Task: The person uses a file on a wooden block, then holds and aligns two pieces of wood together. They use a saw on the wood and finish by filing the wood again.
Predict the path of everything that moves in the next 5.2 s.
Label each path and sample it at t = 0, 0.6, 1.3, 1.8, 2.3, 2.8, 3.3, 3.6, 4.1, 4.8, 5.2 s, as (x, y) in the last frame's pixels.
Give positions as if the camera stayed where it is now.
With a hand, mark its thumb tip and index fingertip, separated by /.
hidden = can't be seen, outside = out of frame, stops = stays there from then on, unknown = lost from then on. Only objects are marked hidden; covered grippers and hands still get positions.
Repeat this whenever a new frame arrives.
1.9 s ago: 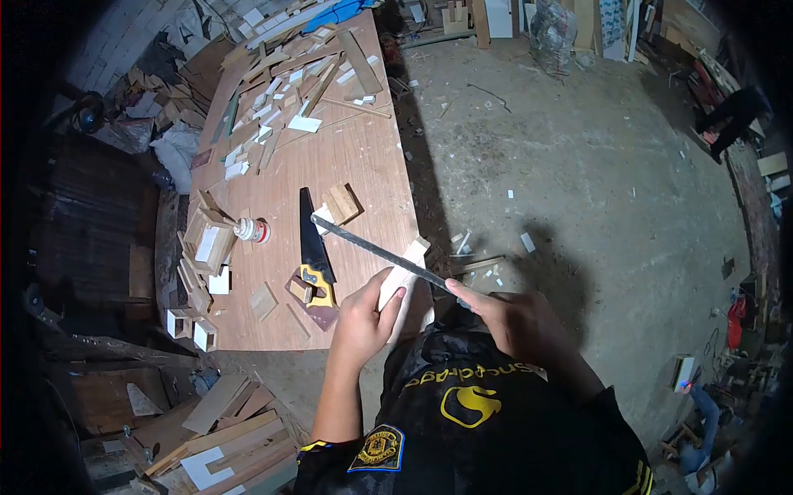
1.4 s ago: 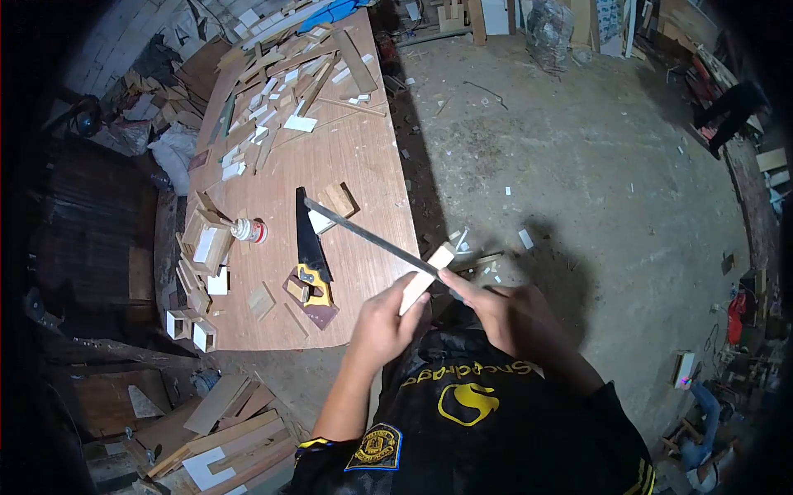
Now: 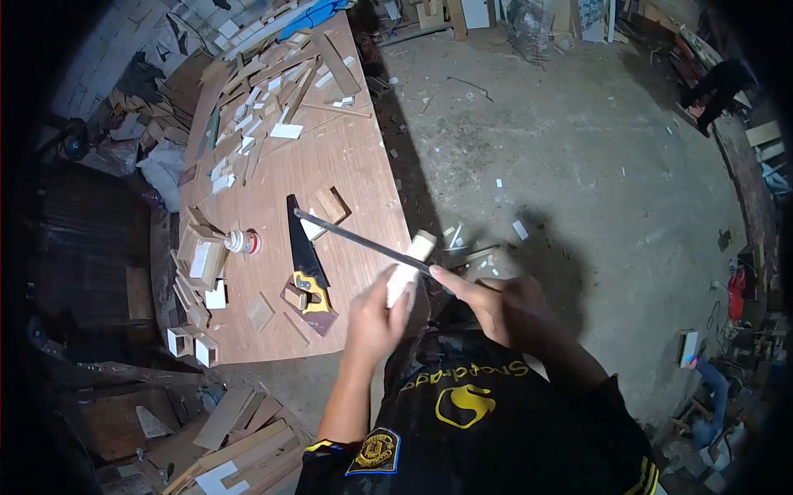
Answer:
light wooden block: (410, 266) (395, 257) (391, 273) (362, 282) (327, 283) (280, 277) (257, 307) (255, 316) (275, 361) (248, 354) (248, 340)
long metal file with black handle: (374, 246) (370, 243) (350, 247) (324, 255) (313, 254) (327, 245) (317, 246) (343, 252) (374, 261) (357, 259) (357, 259)
left hand: (407, 289)/(397, 270) (396, 280)/(390, 263) (389, 293)/(380, 273) (360, 300)/(355, 281) (325, 300)/(320, 281) (281, 294)/(284, 285) (255, 322)/(272, 311) (246, 324)/(267, 312) (272, 361)/(269, 357) (244, 356)/(243, 352) (240, 343)/(237, 336)
right hand: (470, 298)/(441, 266) (463, 300)/(434, 265) (431, 301)/(400, 264) (398, 311)/(356, 272) (368, 329)/(336, 294) (350, 350)/(336, 323) (329, 335)/(331, 300) (365, 303)/(363, 279) (395, 305)/(379, 284) (311, 314)/(308, 304) (317, 309)/(315, 300)

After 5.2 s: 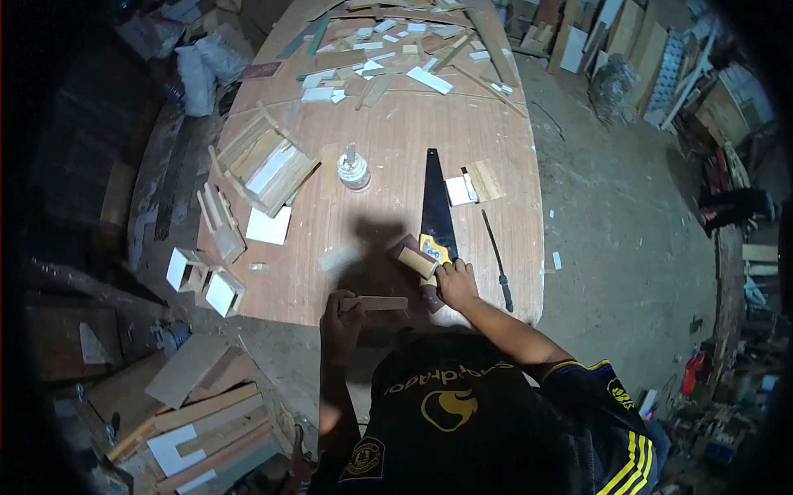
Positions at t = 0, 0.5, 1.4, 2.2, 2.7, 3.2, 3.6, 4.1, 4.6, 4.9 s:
light wooden block: (374, 303) (406, 268) (542, 284) (560, 270) (563, 266) (568, 265) (560, 265) stops
hand saw with yellow handle: (436, 223) (460, 214) (628, 264) (617, 282) (609, 295) (605, 279) (581, 294) (574, 293) (578, 297) (582, 299)
left hand: (361, 306)/(352, 295) (384, 275)/(383, 264) (534, 285)/(527, 274) (560, 273)/(557, 261) (564, 273)/(558, 265) (569, 272)/(562, 265) (559, 272)/(552, 263) (553, 270)/(549, 259) stops
right hand: (441, 282)/(442, 272) (474, 266)/(481, 253) (645, 293)/(639, 291) (630, 305)/(633, 300) (618, 311)/(622, 311) (614, 318)/(613, 317) (587, 333)/(591, 333) (578, 335)/(583, 332) (581, 339)/(584, 337) (585, 344)/(588, 340)

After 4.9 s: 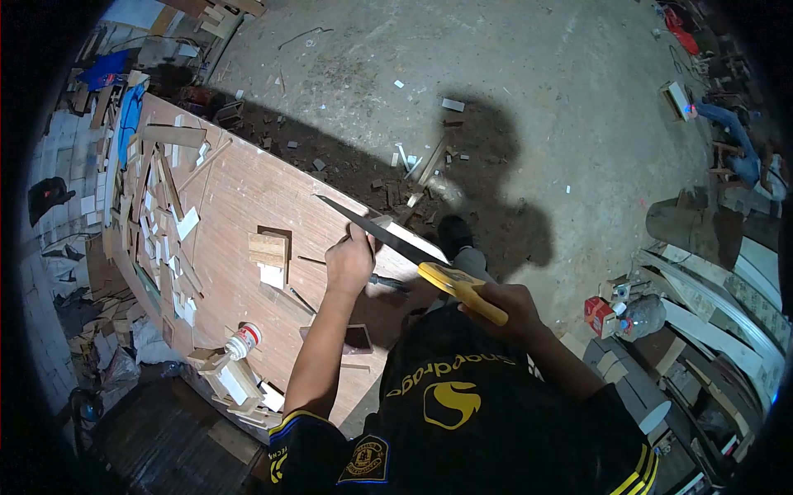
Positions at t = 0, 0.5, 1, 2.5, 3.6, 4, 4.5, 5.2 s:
hand saw with yellow handle: (415, 255) (431, 255) (436, 266) (445, 272) (391, 227) (389, 233) (391, 236) (441, 261)
right hand: (464, 310)/(469, 295) (481, 312)/(488, 298) (487, 328)/(497, 311) (497, 326)/(503, 312) (443, 271)/(447, 265) (438, 276)/(447, 273) (439, 279)/(450, 277) (494, 308)/(494, 300)

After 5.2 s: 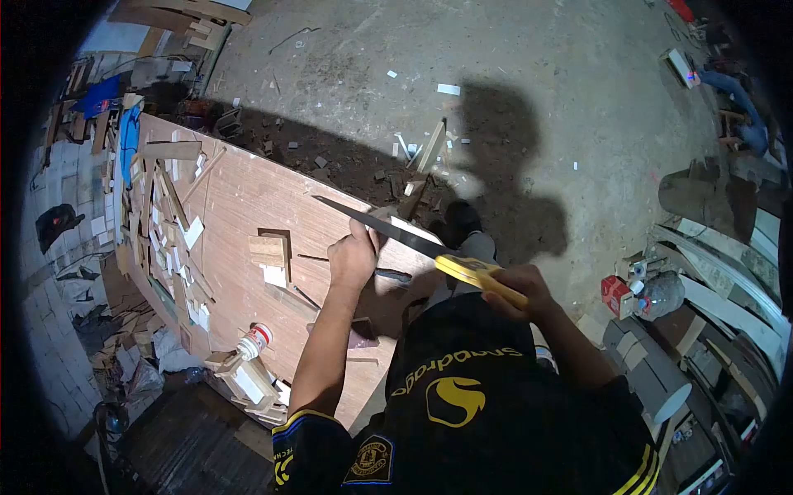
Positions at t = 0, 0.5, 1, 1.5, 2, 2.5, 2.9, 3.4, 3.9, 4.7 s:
hand saw with yellow handle: (428, 249) (420, 237) (395, 231) (398, 236) (544, 217) (413, 251) (408, 252) (420, 256) (423, 251) (439, 251)
right hand: (486, 295)/(487, 286) (481, 280)/(483, 271) (455, 268)/(463, 270) (454, 281)/(459, 273) (572, 262)/(579, 267) (467, 295)/(469, 292) (462, 297)/(466, 292) (481, 302)/(488, 299) (478, 298)/(485, 291) (501, 300)/(507, 290)

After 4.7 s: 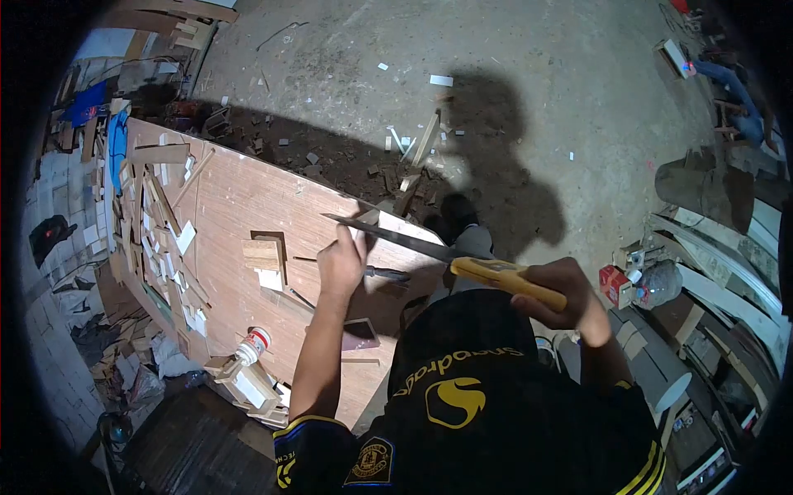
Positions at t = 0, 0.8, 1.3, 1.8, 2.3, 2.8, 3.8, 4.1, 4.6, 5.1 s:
hand saw with yellow handle: (444, 255) (447, 254) (433, 249) (439, 241) (482, 198) (382, 226) (368, 244) (374, 236) (377, 228) (385, 224)
left hand: (360, 233)/(346, 233) (357, 236)/(344, 234) (364, 233)/(351, 232) (362, 236)/(350, 233) (358, 231)/(348, 226) (350, 226)/(340, 219) (340, 220)/(332, 213) (346, 220)/(338, 217) (342, 222)/(348, 218) (344, 220)/(351, 218)
right hand: (509, 305)/(514, 293) (523, 308)/(534, 297) (499, 310)/(519, 299) (514, 301)/(524, 291) (542, 264)/(551, 261) (458, 279)/(464, 273) (445, 300)/(451, 290) (444, 302)/(451, 290) (448, 300)/(457, 287) (454, 303)/(463, 288)

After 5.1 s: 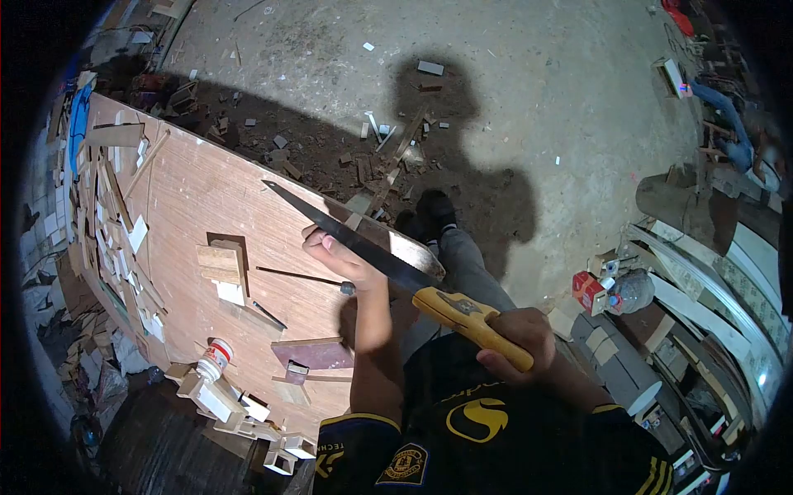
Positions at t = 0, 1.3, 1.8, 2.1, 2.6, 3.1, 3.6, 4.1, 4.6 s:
light wooden block: (351, 224) (337, 242) (360, 379) (390, 399) (295, 482) (257, 480) (236, 476) outside outside
long metal file with black handle: (318, 278) (318, 278) (318, 278) (318, 278) (318, 278) (318, 278) (298, 348) outside outside
hand saw with yellow handle: (406, 277) (482, 276) outside (266, 432) (259, 327) (235, 389) stops
left hand: (325, 237)/(332, 233) (265, 262)/(298, 240) (283, 348)/(322, 346) (390, 417)/(410, 392) (294, 489)/(298, 473) (271, 492)/(266, 478) (251, 487)/(241, 476) outside outside
right hand: (475, 360)/(481, 336) (529, 308)/(537, 306) (440, 329)/(450, 304) (388, 321)/(404, 304) (361, 278)/(359, 269) (366, 313)/(353, 295) (352, 336)/(332, 318) outside outside

